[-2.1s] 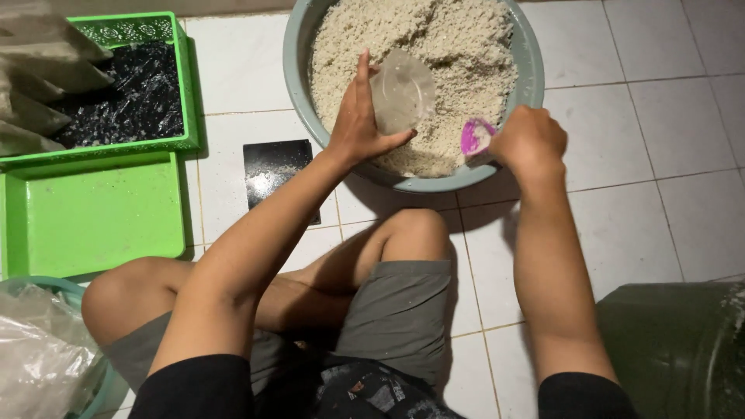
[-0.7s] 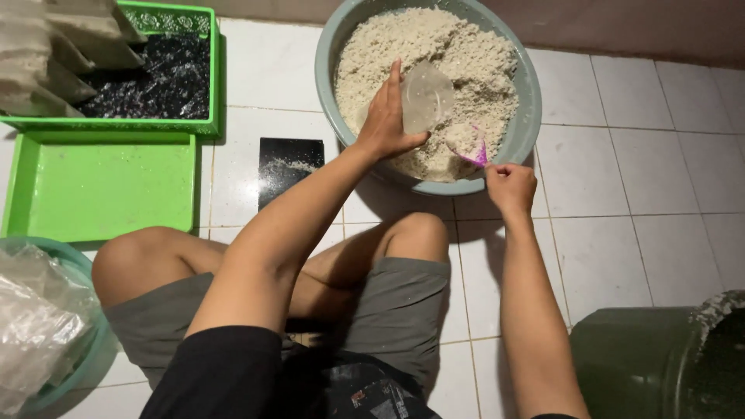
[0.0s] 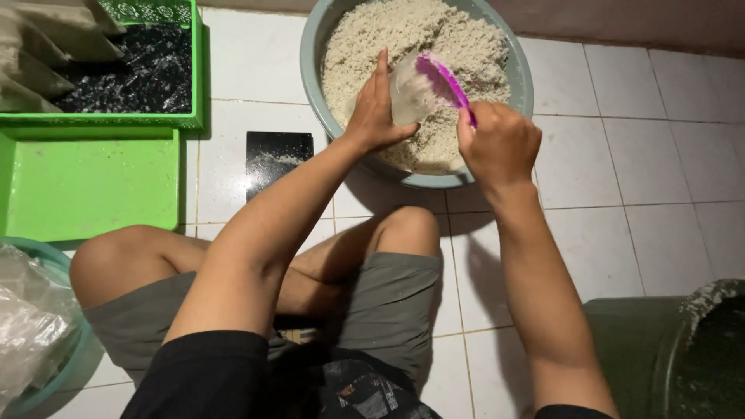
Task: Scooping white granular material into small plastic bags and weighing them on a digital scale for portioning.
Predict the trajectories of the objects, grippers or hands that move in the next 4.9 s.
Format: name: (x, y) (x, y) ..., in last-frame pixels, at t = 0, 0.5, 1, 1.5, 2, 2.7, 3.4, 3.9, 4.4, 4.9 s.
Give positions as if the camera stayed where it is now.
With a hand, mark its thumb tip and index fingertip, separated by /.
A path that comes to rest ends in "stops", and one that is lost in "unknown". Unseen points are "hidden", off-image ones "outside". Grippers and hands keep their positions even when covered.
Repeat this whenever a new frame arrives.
small clear plastic bag: (409, 93) (410, 86) (402, 85) (414, 82) stops
purple plastic scoop: (447, 81) (475, 121) (440, 126) (511, 85) (485, 56) (444, 131) (510, 69) (497, 65) (434, 138) (470, 126)
left hand: (416, 122)/(383, 49) (414, 123)/(377, 47) (406, 122)/(368, 43) (421, 119)/(381, 43) stops
right hand: (473, 110)/(473, 114) (497, 135)/(496, 132) (457, 131)/(460, 135) (533, 104)/(533, 104) (516, 81)/(508, 85) (461, 135)/(463, 137) (528, 87)/(531, 85) (524, 92)/(526, 87) (441, 145)/(450, 152) (488, 136)/(490, 141)

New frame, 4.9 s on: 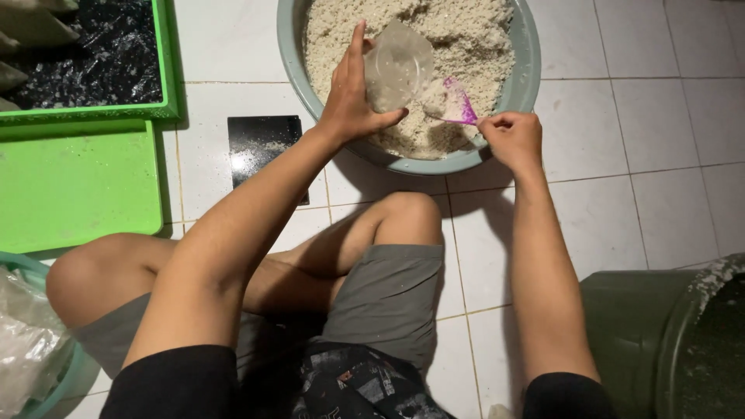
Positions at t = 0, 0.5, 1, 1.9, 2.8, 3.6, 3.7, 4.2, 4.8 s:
small clear plastic bag: (398, 66) (396, 67) (390, 72) (373, 88) (376, 56) (262, 152) (265, 151) stops
purple plastic scoop: (462, 111) (486, 93) (432, 62) (423, 137) (423, 137) (423, 137) (423, 137) (423, 137) (414, 122)
left hand: (400, 109)/(360, 25) (400, 109)/(358, 24) (399, 110)/(356, 21) (348, 73)/(354, 40) (332, 78)/(300, 4) (233, 166)/(205, 125) (231, 167)/(213, 131) (229, 169)/(230, 145) (226, 173)/(222, 153)
right hand: (482, 123)/(484, 128) (504, 113)/(506, 117) (463, 90)/(458, 91) (398, 134)/(400, 115) (411, 89)/(422, 67) (291, 164)/(291, 154) (293, 163)/(293, 159) (288, 168)/(292, 160) (405, 130)/(398, 117)

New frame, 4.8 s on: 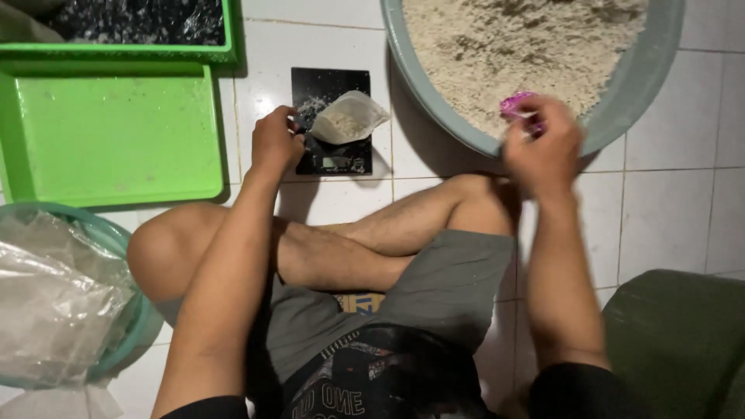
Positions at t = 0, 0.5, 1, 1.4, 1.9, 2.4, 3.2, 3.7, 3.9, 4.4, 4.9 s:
purple plastic scoop: (520, 109) (534, 96) (515, 56) (531, 67) (532, 81) (533, 87) (472, 89) (401, 85) (395, 88) (379, 93) (483, 52)
left hand: (299, 141)/(295, 117) (298, 150)/(281, 128) (301, 155)/(281, 136) (305, 160)/(284, 136) (316, 157)/(298, 125) (324, 166)/(304, 121) (325, 169)/(307, 117) (324, 168)/(306, 114) (325, 169)/(307, 114) (326, 170)/(308, 112) (318, 169)/(309, 111)
right hand: (521, 122)/(518, 107) (553, 121)/(560, 116) (529, 72)/(520, 77) (545, 90)/(541, 90) (551, 108)/(546, 107) (548, 113)/(545, 112) (489, 124)/(487, 119) (429, 116)/(430, 109) (423, 111)/(424, 103) (420, 113)/(420, 104) (528, 88)/(528, 75)

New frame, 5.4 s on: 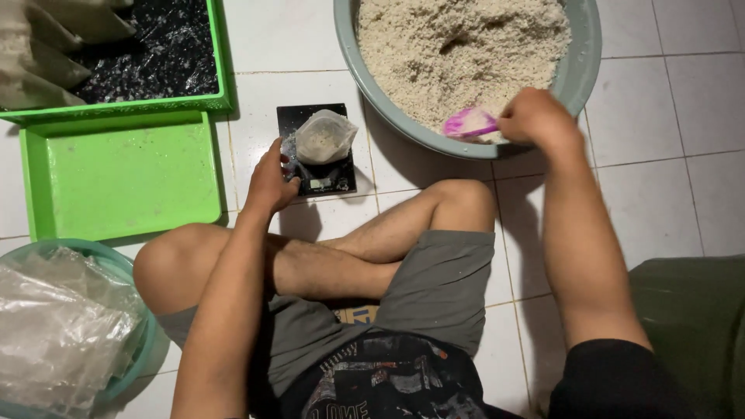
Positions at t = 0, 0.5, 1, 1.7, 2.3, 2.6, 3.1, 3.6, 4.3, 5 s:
purple plastic scoop: (477, 125) (466, 110) (486, 102) (485, 109) (482, 108) (486, 105) (455, 95) (348, 107) (458, 91) (469, 106)
left hand: (298, 182)/(277, 142) (297, 181)/(276, 142) (298, 182)/(278, 142) (301, 182)/(286, 145) (301, 182)/(290, 146) (301, 182)/(290, 147) (305, 180)/(292, 141) (305, 181)/(291, 142) (304, 178)/(288, 136) (297, 176)/(266, 134)
right hand: (507, 124)/(506, 126) (484, 118)/(481, 114) (505, 113)/(504, 107) (501, 120)/(500, 114) (497, 121)/(497, 113) (500, 120)/(500, 112) (478, 114)/(478, 105) (379, 121)/(376, 112) (483, 109)/(484, 103) (486, 116)/(484, 115)

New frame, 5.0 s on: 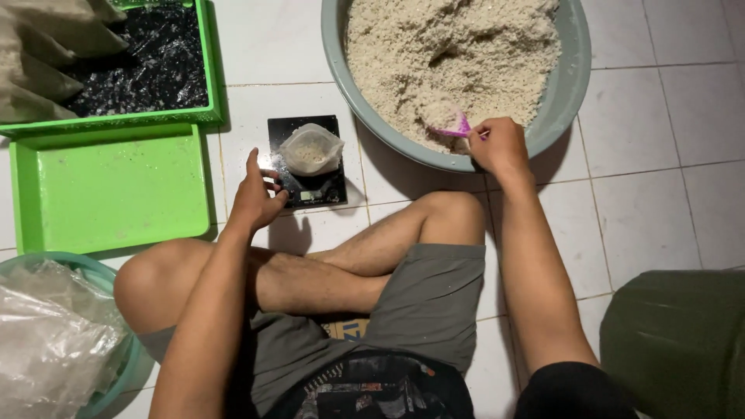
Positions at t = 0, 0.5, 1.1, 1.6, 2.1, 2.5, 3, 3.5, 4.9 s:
purple plastic scoop: (459, 127) (486, 129) (486, 126) (479, 123) (476, 123) (480, 127) (486, 126) (469, 124) (450, 90)
left hand: (284, 196)/(254, 154) (286, 196)/(258, 155) (290, 202)/(276, 168) (291, 204)/(284, 175) (291, 206)/(282, 176) (289, 206)/(280, 175) (290, 207)/(281, 177) (297, 203)/(284, 166) (277, 213)/(271, 174)
right hand: (475, 137)/(474, 135) (505, 138)/(500, 136) (500, 141)/(499, 137) (491, 140)/(492, 136) (489, 139)/(487, 136) (494, 142)/(493, 139) (503, 143)/(502, 139) (485, 143)/(487, 136) (474, 117)/(474, 102)

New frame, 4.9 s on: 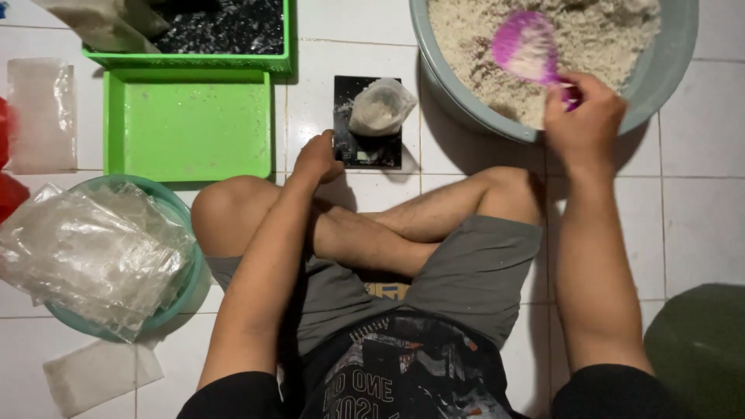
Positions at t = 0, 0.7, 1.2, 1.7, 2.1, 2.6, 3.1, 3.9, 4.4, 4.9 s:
purple plastic scoop: (537, 59) (520, 78) (568, 79) (568, 86) (525, 88) (412, 90) (477, 54) (524, 78) (551, 82) (550, 78)
left hand: (332, 173)/(329, 134) (334, 169)/(324, 142) (342, 170)/(333, 138) (344, 170)/(333, 133) (346, 169)/(336, 129) (351, 168)/(339, 122) (351, 162)/(340, 119) (342, 157)/(326, 119) (342, 159)/(326, 124) (346, 162)/(335, 121)
right hand: (559, 91)/(562, 75) (531, 92)/(531, 90) (577, 96)/(576, 94) (577, 104)/(580, 100) (536, 108)/(539, 102) (437, 108)/(439, 100) (497, 81)/(502, 72) (536, 89)/(537, 89) (562, 101)/(563, 93) (563, 99)/(566, 89)

